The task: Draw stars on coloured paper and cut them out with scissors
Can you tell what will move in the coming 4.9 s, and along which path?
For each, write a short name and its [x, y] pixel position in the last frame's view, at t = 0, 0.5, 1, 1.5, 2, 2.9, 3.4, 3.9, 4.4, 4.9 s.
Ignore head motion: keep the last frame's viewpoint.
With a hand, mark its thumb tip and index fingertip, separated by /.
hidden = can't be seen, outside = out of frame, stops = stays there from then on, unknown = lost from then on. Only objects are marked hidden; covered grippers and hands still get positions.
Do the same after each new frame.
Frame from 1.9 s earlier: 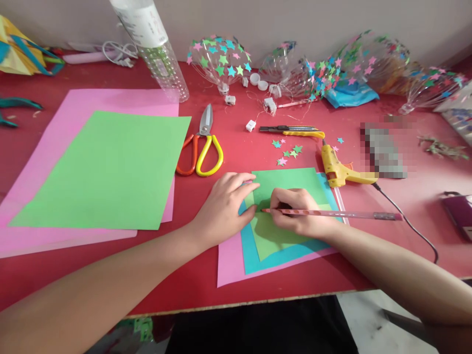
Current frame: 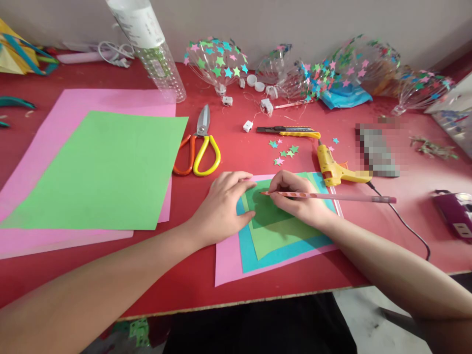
pink pencil: [328, 196] [328, 187] [324, 186] [324, 193] [321, 189] [324, 189] [325, 188] [328, 189] [324, 192] [318, 197]
left hand: [251, 208]/[258, 188] [250, 198]/[258, 188] stops

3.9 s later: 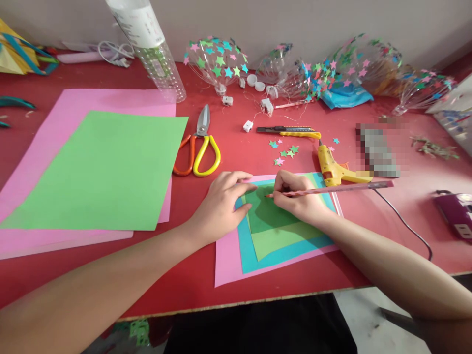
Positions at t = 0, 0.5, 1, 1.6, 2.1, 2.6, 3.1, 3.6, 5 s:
pink pencil: [328, 190] [324, 193] [318, 198] [328, 197] [330, 194] [327, 200] [325, 203] [331, 205] [327, 196]
right hand: [275, 196]/[284, 195] [272, 195]/[280, 196] [267, 196]/[277, 199] [273, 193]/[281, 195] [277, 192]/[284, 193] [274, 196]/[282, 198] stops

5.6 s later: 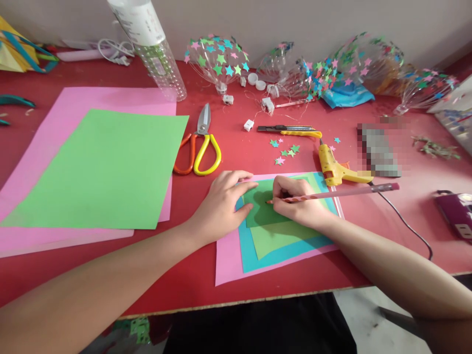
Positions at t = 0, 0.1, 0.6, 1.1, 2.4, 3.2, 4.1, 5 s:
pink pencil: [332, 194] [333, 194] [328, 196] [320, 202] [335, 197] [329, 206] [327, 204] [315, 213]
right hand: [277, 202]/[283, 201] [277, 202]/[283, 202] [275, 203]/[280, 202] [267, 202]/[273, 203] [278, 197]/[285, 198] [273, 206]/[279, 206] [271, 206]/[277, 207] [276, 183]/[272, 178]

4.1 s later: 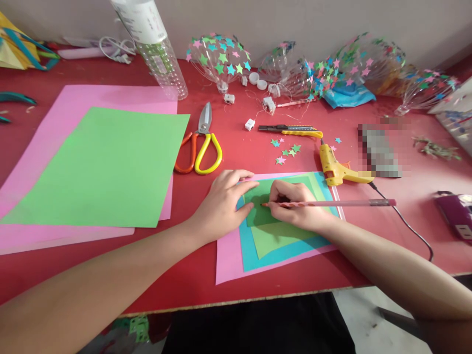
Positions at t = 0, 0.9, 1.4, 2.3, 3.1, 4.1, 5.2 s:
pink pencil: [328, 204] [316, 213] [294, 215] [308, 180] [307, 184] [320, 200] [318, 200]
small dark green paper sheet: [275, 204] [273, 201] [270, 202] [247, 221] [245, 152] stops
left hand: [249, 200]/[259, 186] [247, 197]/[256, 177] [250, 200]/[264, 177] [230, 187]/[251, 179] [217, 143]/[220, 135] [260, 224]/[260, 206] [249, 235]/[258, 217]
right hand: [272, 206]/[278, 207] [277, 182]/[273, 177] [271, 193]/[267, 181] [294, 158]/[288, 155] [296, 156]/[294, 150] [273, 193]/[273, 189] [266, 200]/[268, 201]

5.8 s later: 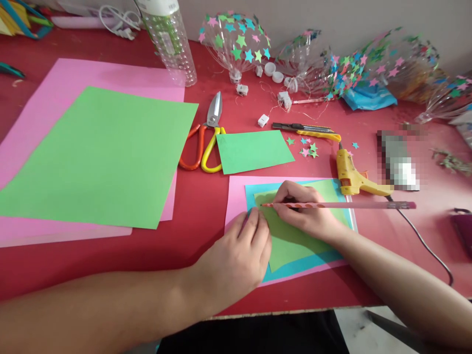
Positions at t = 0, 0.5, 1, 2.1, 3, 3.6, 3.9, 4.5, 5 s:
pink pencil: [338, 205] [339, 206] [347, 206] [335, 210] [344, 215] [352, 212] [349, 217] [343, 224] [369, 205]
right hand: [278, 206]/[284, 211] [275, 197]/[283, 204] [282, 205]/[290, 207] [274, 204]/[281, 209] [280, 203]/[287, 208] [283, 202]/[291, 206] [282, 207]/[290, 210] [278, 213]/[284, 218] [288, 194]/[293, 195]

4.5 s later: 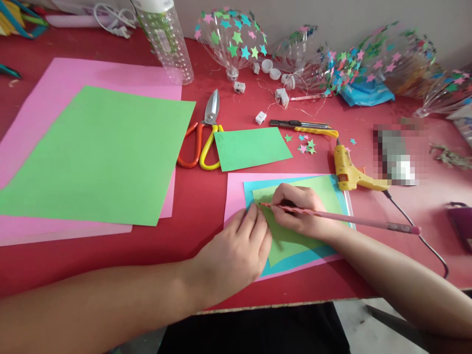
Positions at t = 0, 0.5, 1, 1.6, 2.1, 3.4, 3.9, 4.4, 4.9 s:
pink pencil: [339, 217] [365, 198] [343, 206] [341, 207] [343, 206] [350, 204] [340, 211] [335, 214] [352, 213]
left hand: [258, 238]/[266, 222] [253, 232]/[263, 214] stops
right hand: [276, 208]/[282, 213] [285, 189]/[291, 190] [281, 208]/[285, 212] [278, 209]/[283, 213] [279, 201]/[287, 206] [284, 210]/[290, 212] [277, 208]/[283, 212] [274, 209]/[279, 211] [283, 204]/[291, 208]

